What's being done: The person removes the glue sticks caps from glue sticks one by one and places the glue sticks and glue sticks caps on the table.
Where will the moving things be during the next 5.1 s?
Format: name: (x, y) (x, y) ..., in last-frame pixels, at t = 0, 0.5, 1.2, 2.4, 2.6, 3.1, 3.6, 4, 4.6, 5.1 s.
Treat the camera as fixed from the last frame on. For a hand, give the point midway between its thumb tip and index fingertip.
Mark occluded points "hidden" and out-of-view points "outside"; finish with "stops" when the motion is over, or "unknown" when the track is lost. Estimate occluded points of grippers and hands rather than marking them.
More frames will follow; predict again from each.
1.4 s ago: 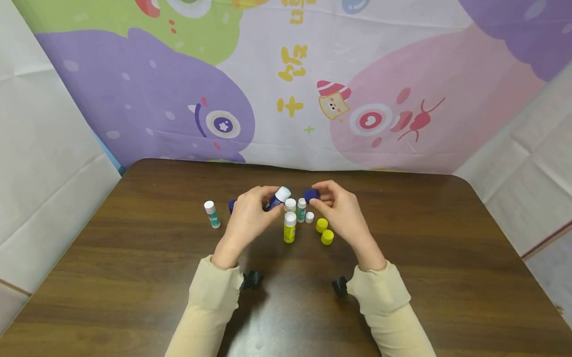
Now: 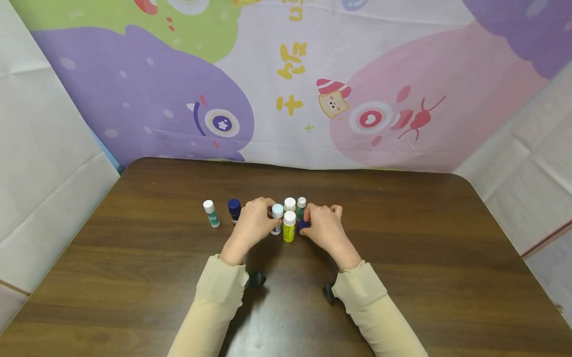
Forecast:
dark blue glue stick: (235, 215) (235, 215) (235, 215) (235, 215) (236, 223) (240, 227) (241, 227) (242, 217) (269, 216) (273, 220)
dark blue cap: (234, 204) (234, 204) (234, 204) (234, 204) (234, 206) (238, 212) (242, 211) (260, 208) (287, 211) (291, 214)
left hand: (276, 213) (277, 214) (275, 212) (229, 207) (228, 211) (236, 217) (243, 219) (249, 214) (272, 213) (277, 217)
right hand: (300, 224) (299, 228) (301, 224) (238, 208) (234, 205) (234, 210) (239, 208) (259, 206) (287, 209) (292, 212)

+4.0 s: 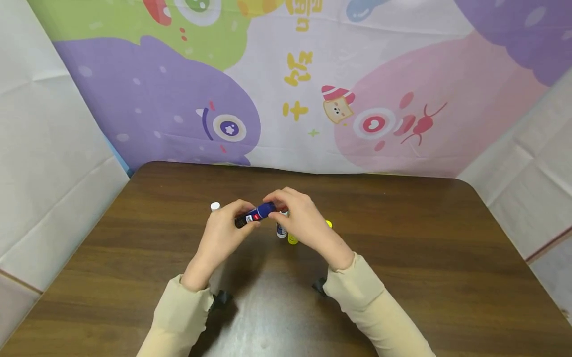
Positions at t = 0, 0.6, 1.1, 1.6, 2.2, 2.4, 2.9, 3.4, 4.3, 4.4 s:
dark blue glue stick: (249, 217) (276, 216) (280, 220) (278, 222) (275, 218) (277, 219) (279, 229) (280, 232) stops
dark blue cap: (266, 209) (293, 212) (297, 215) (301, 215) (316, 209) (317, 216) (312, 239) (309, 243) stops
left hand: (256, 216) (278, 215) (283, 218) (282, 220) (276, 218) (275, 219) (276, 228) (277, 230) stops
right hand: (265, 208) (293, 210) (297, 213) (300, 214) (312, 208) (312, 215) (309, 237) (307, 242) stops

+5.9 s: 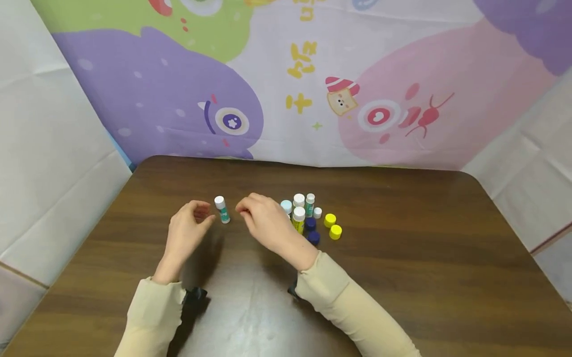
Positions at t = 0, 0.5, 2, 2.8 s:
green glue stick: (223, 214) hidden (248, 215) (298, 229)
small white cap: (219, 201) hidden (265, 211) (327, 218)
left hand: (212, 210) (224, 211) (252, 212) (298, 228)
right hand: (240, 209) (220, 203) (259, 212) (316, 220)

